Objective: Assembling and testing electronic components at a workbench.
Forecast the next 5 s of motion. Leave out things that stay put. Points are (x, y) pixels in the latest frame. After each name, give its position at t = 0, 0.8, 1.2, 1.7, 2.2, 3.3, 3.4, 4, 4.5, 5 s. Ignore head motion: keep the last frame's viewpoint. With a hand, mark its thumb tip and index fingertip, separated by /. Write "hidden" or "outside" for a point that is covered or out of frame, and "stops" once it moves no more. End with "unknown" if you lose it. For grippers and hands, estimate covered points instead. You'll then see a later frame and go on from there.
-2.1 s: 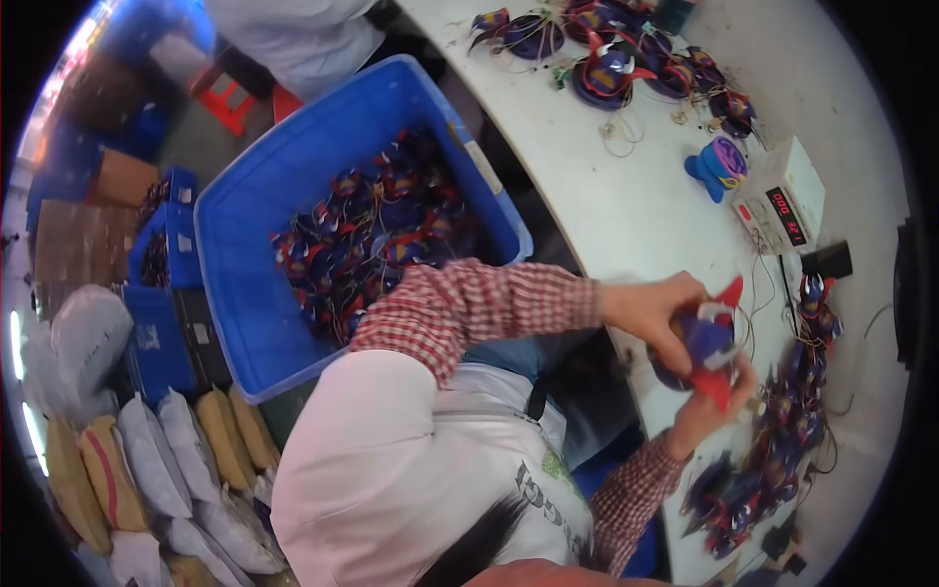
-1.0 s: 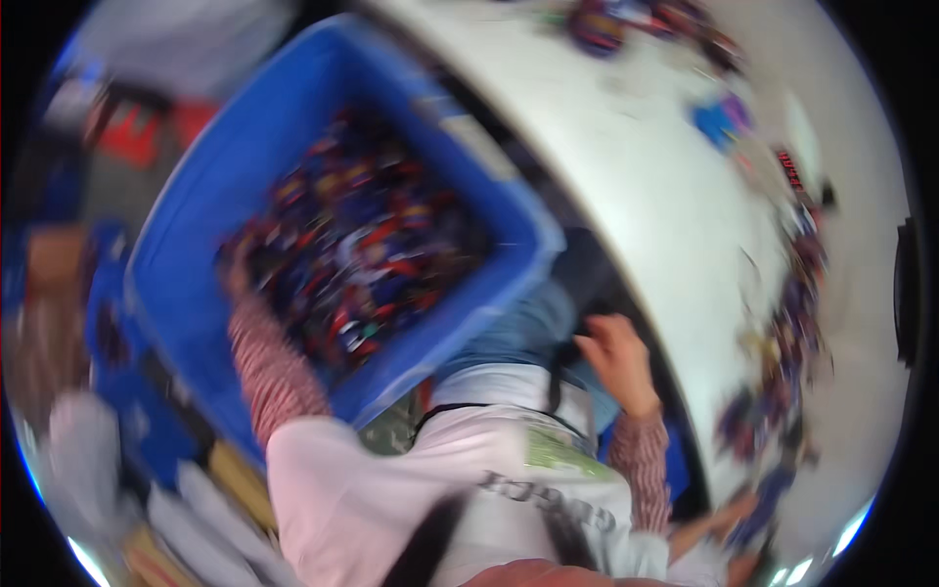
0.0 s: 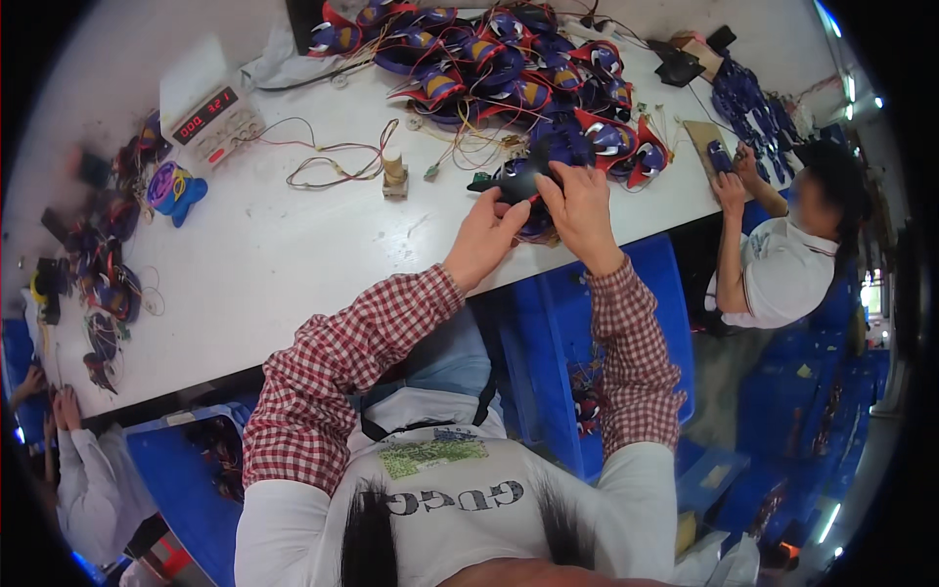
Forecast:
purple toy figure with red cape: (524, 188) (409, 271) (313, 331) (200, 368) (215, 246) (203, 258) stops
round purple toy base: (544, 223) (500, 204) (493, 235) (354, 266) (348, 242) (341, 246) (341, 245) (335, 246) (331, 254) (331, 254)
wired battery test plug with knob: (395, 179) (395, 179) (395, 179) (395, 179) (394, 178) (333, 245) (334, 245) (326, 254) stops
left hand: (524, 211)/(507, 194) (434, 285)/(427, 262) (339, 361)/(316, 302) (226, 388)/(194, 341) (228, 264)/(219, 243) (310, 237)/(310, 225) (309, 238)/(310, 226) (306, 240)/(308, 230) (244, 375)/(245, 375) (257, 387)/(279, 366)
right hand: (542, 186)/(551, 164) (537, 201)/(545, 182) (524, 233)/(523, 217) (384, 237)/(378, 225) (407, 177)/(421, 160) (337, 255)/(331, 235) (338, 257)/(331, 238) (330, 260)/(325, 247) (344, 265)/(338, 239) (295, 400)/(274, 383)

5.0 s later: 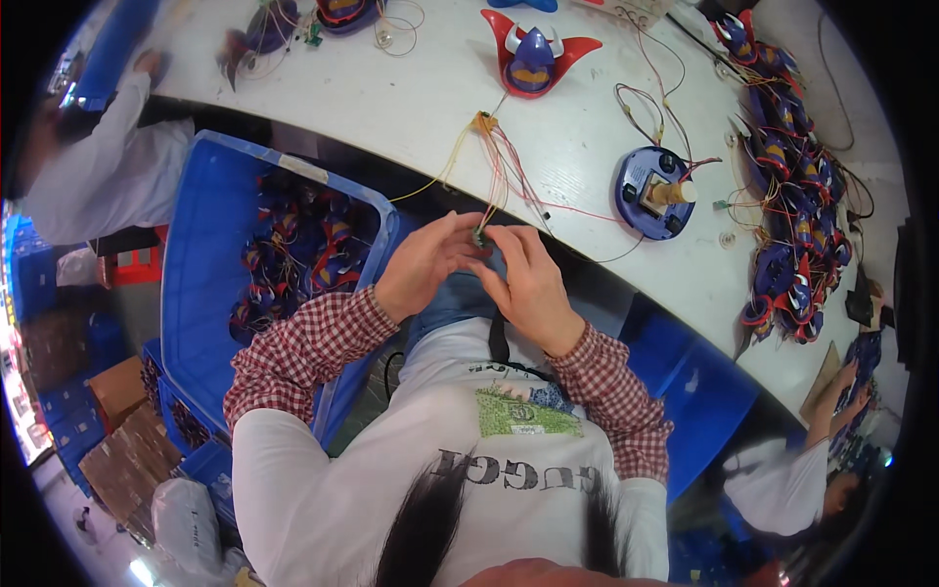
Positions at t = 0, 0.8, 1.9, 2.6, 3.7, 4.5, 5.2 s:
purple toy figure with red cape: (533, 62) (533, 62) (533, 62) (533, 62) (527, 55) (651, 175) (580, 128)
round purple toy base: (653, 194) (653, 194) (653, 194) (669, 179) (659, 199) (641, 209) (590, 180)
wired battery test plug with knob: (668, 194) (668, 194) (668, 194) (661, 194) (727, 259) stops
left hand: (454, 216)/(486, 215) (478, 144)/(486, 113) (476, 132)/(495, 111) (631, 235)/(660, 154) (536, 79)/(505, 47) (633, 199)/(644, 151) (561, 174)/(578, 142)
right hand: (486, 263)/(488, 232) (539, 224)/(539, 214) (556, 204)/(561, 185) (638, 194)/(657, 182) (468, 144)/(492, 117) (669, 193)/(687, 182) (829, 106)/(817, 107)

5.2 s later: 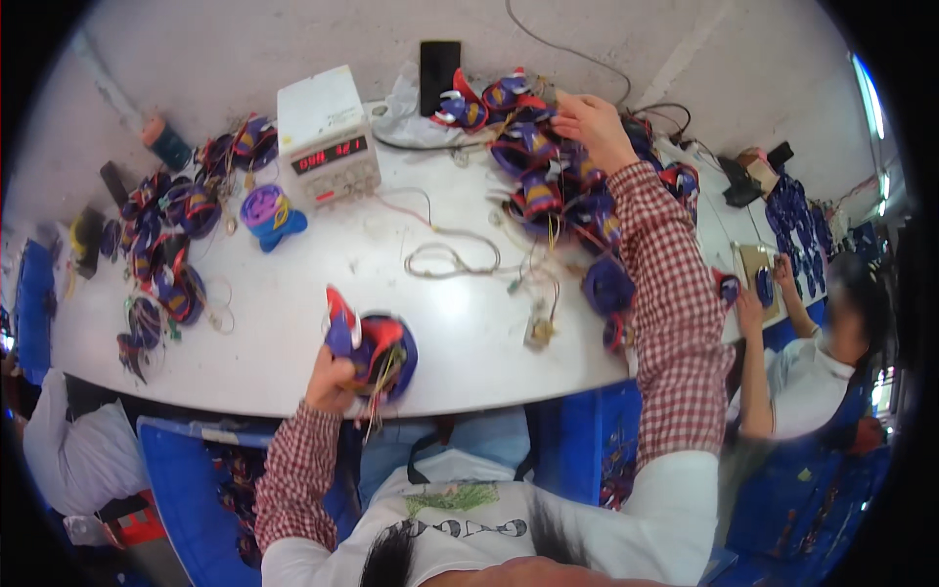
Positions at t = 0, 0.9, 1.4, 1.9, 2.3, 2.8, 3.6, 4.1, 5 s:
purple toy figure with red cape: (352, 335) (457, 180) (484, 97) (439, 107) (428, 122) (408, 101) outside (731, 282) (694, 568)
round purple toy base: (389, 360) (491, 229) (513, 125) (469, 130) (461, 144) (440, 123) (444, 24) (758, 365) outside
bunch of purple toys with red capes: (506, 98) (504, 95) (507, 103) (498, 100) (503, 80) (531, 51) outside (807, 390) outside
left hand: (363, 373)/(368, 333) (458, 222)/(451, 197) (486, 118)/(476, 109) (444, 125)/(431, 124) (426, 137)/(424, 137) (393, 117)/(409, 116) (369, 19)/(446, 4) (699, 327)/(709, 308) (679, 561)/(669, 571)
right hand: (561, 95)/(555, 106) (514, 82)/(519, 115) (505, 106)/(521, 127) (493, 106)/(508, 123) (500, 90)/(502, 97) (541, 67)/(533, 67) (685, 43)/(665, 38) (783, 433)/(784, 391) outside

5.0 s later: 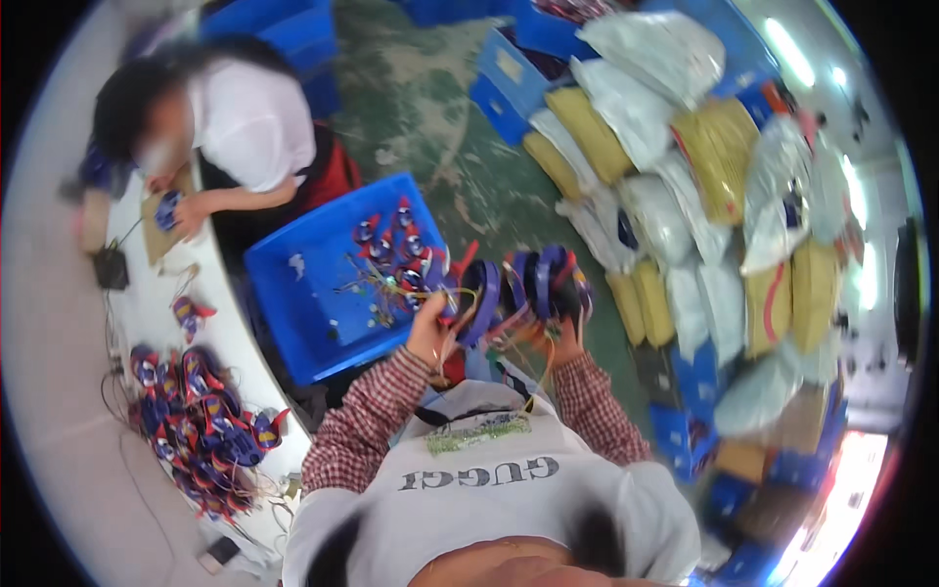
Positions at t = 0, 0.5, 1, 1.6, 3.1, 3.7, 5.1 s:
purple toy figure with red cape: (443, 279) (598, 274) (561, 235) (471, 48) outside outside outside
round purple toy base: (478, 302) (612, 294) (583, 247) (494, 53) outside outside outside
bunch of purple toys with red capes: (546, 288) (651, 305) (620, 245) (528, 48) outside outside outside
left hand: (437, 296)/(456, 285) (588, 276)/(594, 275) (559, 239)/(563, 237) (469, 49)/(480, 51) outside outside outside
right hand: (543, 315)/(545, 282) (654, 316)/(651, 297) (625, 246)/(608, 235) (535, 45)/(518, 45) outside outside outside

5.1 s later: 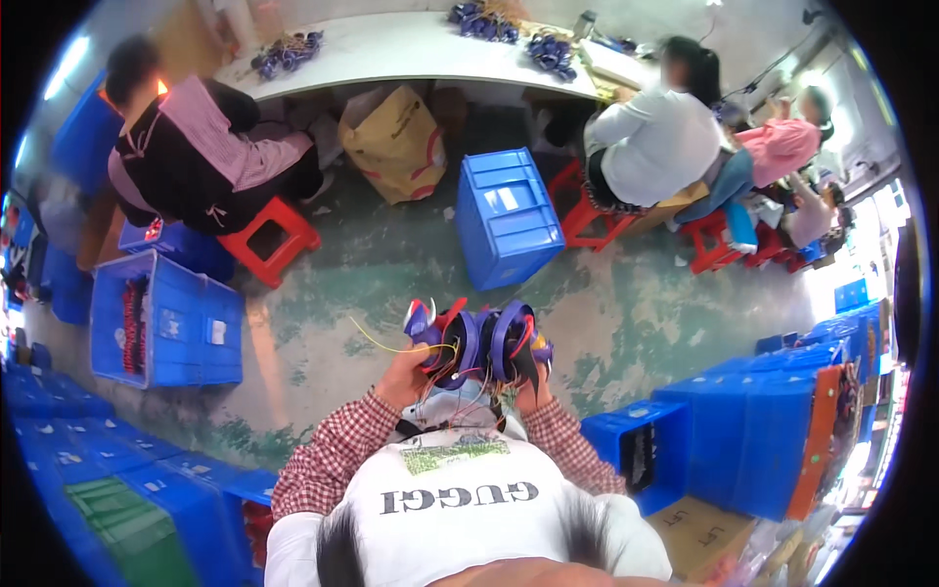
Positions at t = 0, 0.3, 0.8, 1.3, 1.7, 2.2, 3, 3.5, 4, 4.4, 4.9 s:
purple toy figure with red cape: (434, 330) (430, 207) (507, 92) (541, 30) (569, 16) outside (598, 22) (597, 46) (596, 42) (582, 48) (582, 48)
round purple toy base: (464, 349) (457, 232) (516, 126) (551, 57) (573, 38) (596, 3) (600, 39) (605, 62) (602, 56) (601, 46) (600, 46)
bunch of purple toys with red capes: (515, 343) (506, 235) (557, 157) (579, 84) (597, 58) (621, 31) (626, 56) (627, 74) (624, 64) (618, 52) (618, 52)
left hand: (428, 356)/(438, 341) (419, 228)/(431, 220) (494, 106)/(511, 114) (533, 45)/(544, 55) (558, 27)/(567, 37) outside/(593, 4) (600, 33)/(604, 38) (591, 62)/(598, 57) (589, 55)/(595, 52) (600, 42)/(603, 38) (621, 22)/(611, 14)
right hand: (528, 349)/(511, 335) (521, 239)/(508, 228) (550, 165)/(555, 160) (579, 84)/(579, 80) (599, 55)/(595, 53) (622, 30)/(618, 30) (629, 55)/(627, 56) (633, 76)/(631, 84) (630, 67)/(630, 79) (622, 60)/(630, 62) (573, 68)/(578, 69)

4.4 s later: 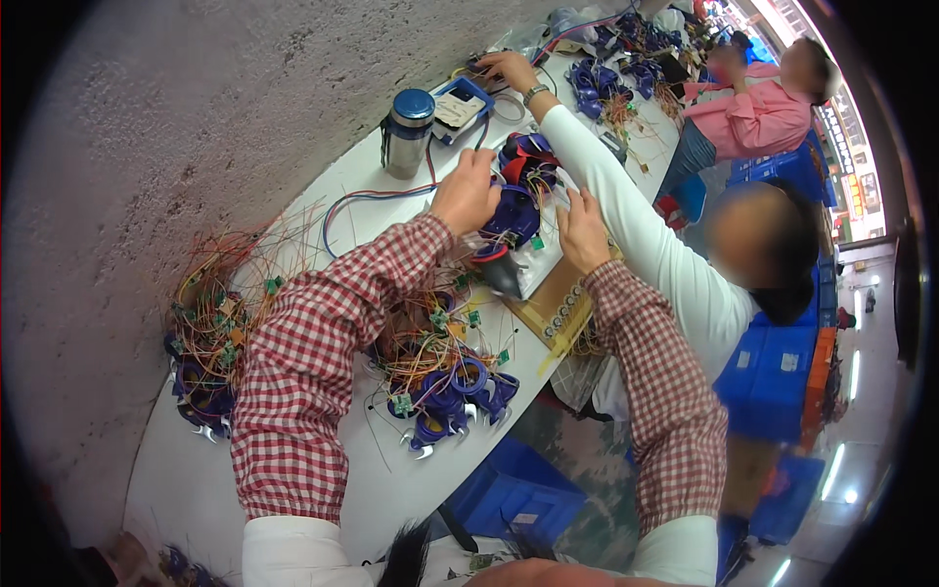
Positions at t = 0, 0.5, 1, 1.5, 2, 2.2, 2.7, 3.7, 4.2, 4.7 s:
purple toy with red cape and round base: hidden hidden hidden (412, 51) (141, 313) (407, 522) (586, 583) (668, 561) (684, 579) (708, 559)
left hand: (495, 194)/(486, 160) (534, 99)/(476, 66) (596, 118)/(572, 67) (445, 49)/(436, 31) outside outside outside (694, 577)/(693, 578) (706, 583)/(706, 584) (729, 568)/(728, 568)
right hand: (559, 209)/(572, 191) (554, 461)/(556, 445) (517, 553)/(520, 553) (505, 562)/(501, 565) outside outside (493, 585)/outside outside outside (686, 582)/(686, 581)

